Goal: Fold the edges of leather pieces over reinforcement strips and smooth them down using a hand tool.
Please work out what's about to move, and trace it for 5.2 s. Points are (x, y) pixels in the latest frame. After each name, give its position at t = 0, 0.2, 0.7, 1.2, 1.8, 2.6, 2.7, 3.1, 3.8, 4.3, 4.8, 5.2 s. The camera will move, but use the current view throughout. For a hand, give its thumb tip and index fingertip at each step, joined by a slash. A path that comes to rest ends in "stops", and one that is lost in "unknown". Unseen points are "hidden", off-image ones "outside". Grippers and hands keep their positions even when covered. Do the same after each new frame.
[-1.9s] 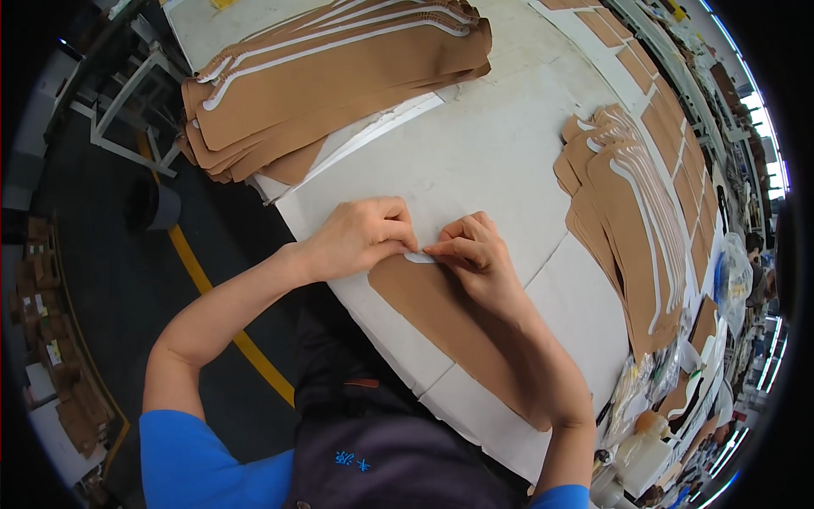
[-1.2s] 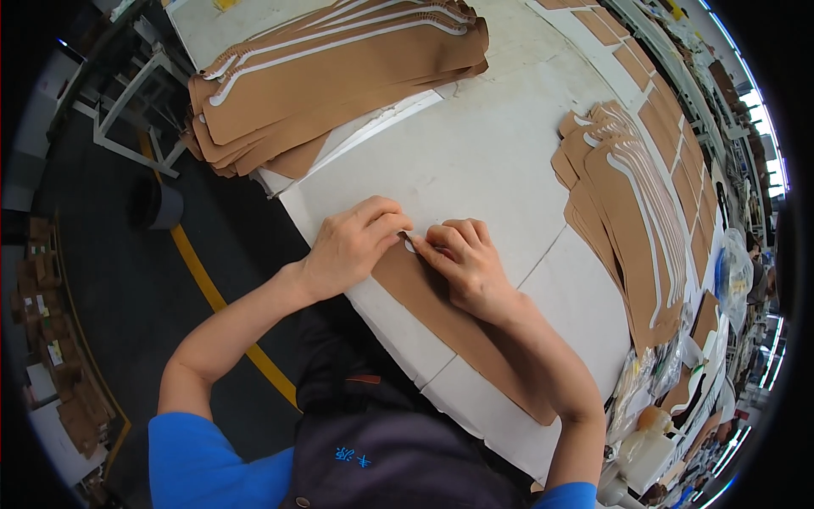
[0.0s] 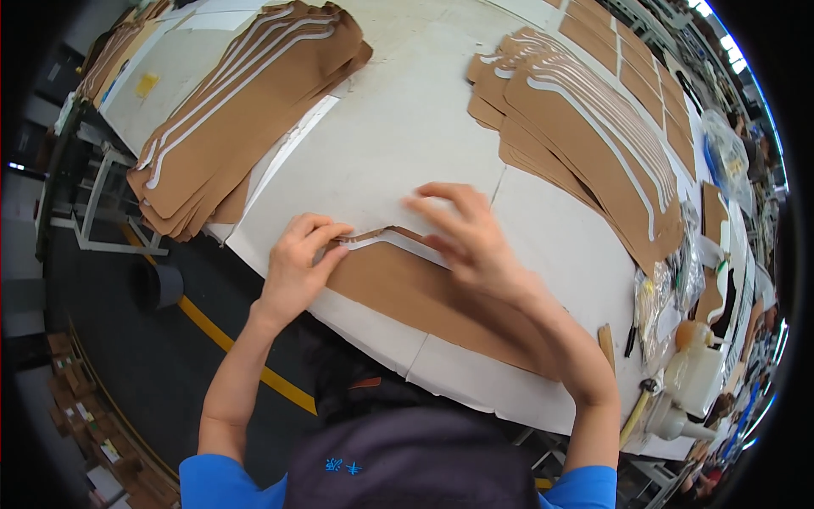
brown leather piece with white strip: (430, 293) (449, 298) (415, 265) (402, 272) (399, 272) (396, 274) stops
flat tan smoothing tool with grey tip: (607, 346) (603, 348) (595, 352) (556, 354) (559, 343) (563, 323) (562, 318) (556, 319) (551, 296) (551, 300) (545, 286) (539, 275)
left hand: (342, 251)/(347, 229) (333, 238)/(340, 229) (474, 319)/(488, 303) (466, 352)/(487, 334) (464, 358)/(489, 333) (464, 361)/(486, 334) (464, 362)/(485, 335) (459, 366)/(478, 341) (463, 366)/(474, 337) (459, 366)/(471, 332) (460, 358)/(462, 324) (453, 345)/(457, 313)
right hand: (444, 239)/(418, 207) (584, 285)/(589, 262) (575, 353)/(588, 328) (516, 362)/(512, 336) (518, 362)/(511, 332) (519, 350)/(511, 330) (519, 348)/(513, 330) (516, 349)/(508, 334) (509, 337)/(499, 324) (508, 338)/(500, 325) (503, 327)/(491, 316) (497, 316)/(484, 305)

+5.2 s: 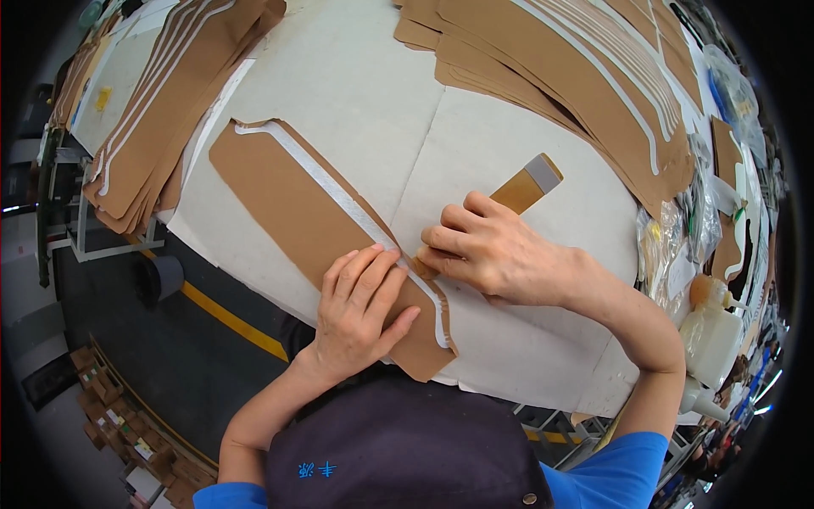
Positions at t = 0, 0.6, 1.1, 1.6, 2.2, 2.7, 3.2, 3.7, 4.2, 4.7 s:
brown leather piece with white strip: (326, 234) (324, 226) (325, 227) (319, 216) (312, 217) (318, 249) (324, 262) (322, 258) (331, 259) (338, 271)
flat tan smoothing tool with grey tip: (491, 216) (462, 184) (424, 151) (386, 122) (351, 94) (348, 115) (344, 107) (314, 98) (407, 119) (541, 287)
left hand: (407, 306)/(403, 268) (386, 283)/(378, 245) (360, 250)/(349, 208) (336, 222)/(315, 174) (320, 197)/(290, 153) (327, 230)/(298, 186) (330, 240)/(304, 198) (326, 238)/(303, 198) (323, 225)/(295, 189) (313, 219)/(293, 185)
right hand: (455, 270)/(435, 257) (439, 245)/(408, 229) (416, 209)/(373, 194) (388, 174)/(341, 166) (354, 140)/(312, 136) (350, 159)/(307, 155) (346, 159)/(307, 158) (317, 152)/(294, 160) (388, 134)/(374, 112) (513, 287)/(514, 255)

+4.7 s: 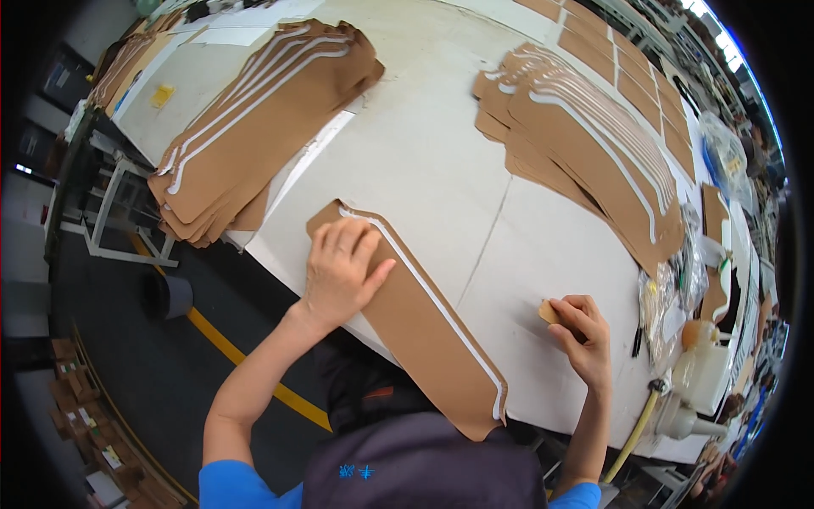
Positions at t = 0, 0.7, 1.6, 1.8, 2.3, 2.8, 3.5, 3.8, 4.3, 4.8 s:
brown leather piece with white strip: (412, 313) (423, 294) (422, 288) (427, 288) (433, 290) (437, 291) (430, 290) (425, 289) (424, 288) (432, 289)
flat tan smoothing tool with grey tip: (570, 331) (569, 370) (582, 357) stops
left hand: (392, 266)/(383, 234) (412, 253)/(421, 234) (499, 313)/(501, 305) (502, 310)/(502, 305) (494, 310)/(495, 305) (495, 312)/(499, 305) (493, 312)/(495, 309) (483, 318)/(495, 307) (481, 321)/(502, 305) (474, 322)/(504, 310)
right hand: (548, 332)/(550, 306) (545, 358)/(559, 337) (541, 337)/(551, 326) (514, 332)/(519, 320) (510, 343)/(516, 322) (508, 342)/(515, 322) (507, 342)/(513, 315) (508, 343)/(512, 315) (506, 343)/(512, 314) (517, 356)/(518, 333)

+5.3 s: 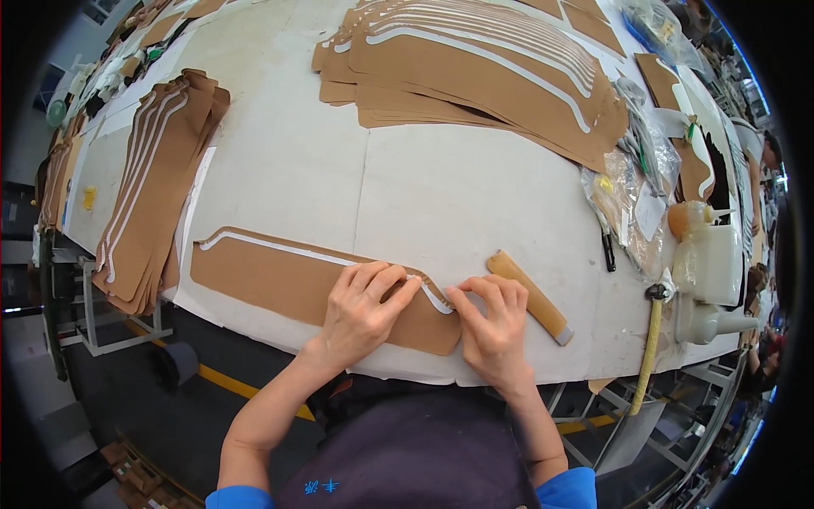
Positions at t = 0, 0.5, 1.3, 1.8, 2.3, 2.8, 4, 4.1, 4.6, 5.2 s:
brown leather piece with white strip: (322, 282) (322, 279) (324, 283) (323, 276) (289, 268) (146, 186) stops
brown leather piece with white strip: (483, 74) (483, 74) (483, 74) (483, 74) (483, 74) (483, 74) (324, 79) (279, 77) (291, 225) (319, 244)
flat tan smoothing tool with grey tip: (532, 296) (532, 296) (532, 296) (532, 296) (529, 289) (568, 283) stops
left hand: (397, 299)/(414, 279) (397, 296)/(419, 277) (403, 300)/(416, 280) (351, 276)/(359, 255) (245, 251)/(240, 242) (124, 204)/(119, 199) (262, 75)/(293, 69) (196, 89)/(230, 76) (399, 252)/(393, 199) (426, 248)/(441, 229)
right hand: (470, 315)/(456, 289) (453, 300)/(439, 276) (439, 269)/(445, 266) (443, 262)/(450, 260) (530, 295)/(535, 270) (561, 238)/(572, 217) (554, 121)/(546, 121) (550, 128)/(547, 121) (454, 193)/(420, 214) (449, 255)/(441, 246)

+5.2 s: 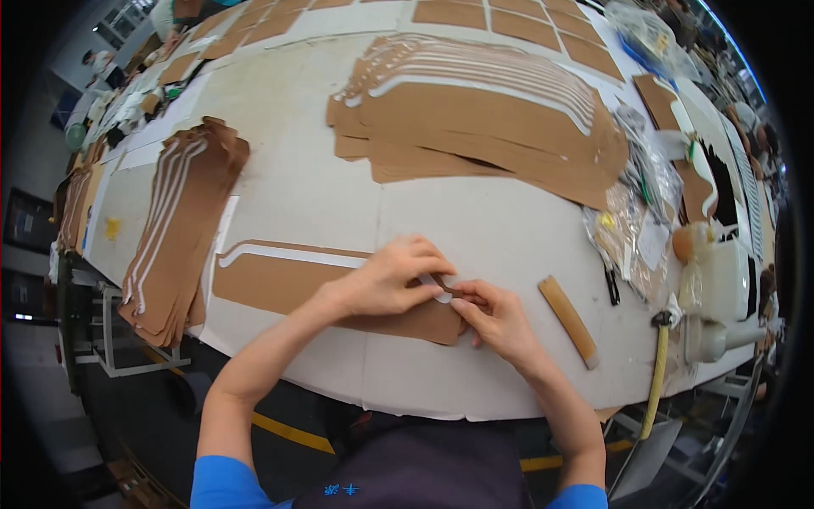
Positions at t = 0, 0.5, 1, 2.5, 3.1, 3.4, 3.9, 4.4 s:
brown leather piece with white strip: (338, 290) (358, 295) (361, 300) (351, 296) (385, 298) (387, 302) (379, 311) (367, 309)
left hand: (436, 294)/(449, 277) (461, 306)/(460, 300) (461, 299)/(462, 299) (438, 303)/(457, 284) (325, 273)/(315, 236) (301, 289)/(287, 253) (294, 282)/(290, 273) (291, 311)/(280, 291)
right hand: (457, 300)/(451, 291) (469, 312)/(472, 303) (478, 308)/(476, 304) (479, 320)/(461, 289) (523, 325)/(505, 309) (525, 330)/(507, 316) (310, 276)/(299, 259) (297, 270)/(295, 269)

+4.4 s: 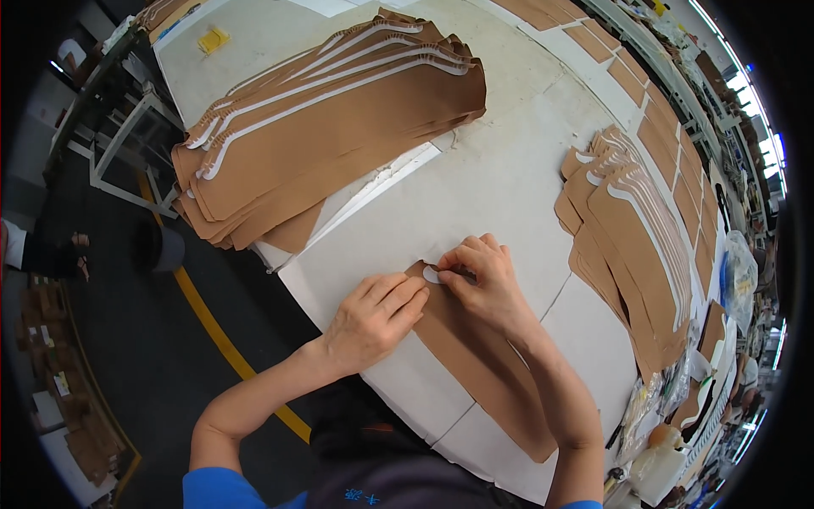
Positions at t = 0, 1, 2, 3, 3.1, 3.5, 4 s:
brown leather piece with white strip: (481, 356) (477, 353) (477, 352) (481, 359) (477, 346) (481, 325) (470, 329)
flat tan smoothing tool with grey tip: (593, 445) (593, 445) (593, 445) (593, 445) (593, 445) (590, 426) (575, 429)
left hand: (411, 312)/(423, 291) (412, 303)/(426, 274) (405, 298)/(431, 271) (407, 254)/(413, 249) (410, 235)/(416, 231) (513, 391)/(529, 377) (491, 414)/(516, 397)
right hand: (445, 277)/(442, 273) (454, 282)/(439, 275) (472, 285)/(453, 278) (591, 408)/(606, 391) (582, 435)/(604, 419) (572, 424)/(585, 408) (545, 425)/(547, 396)

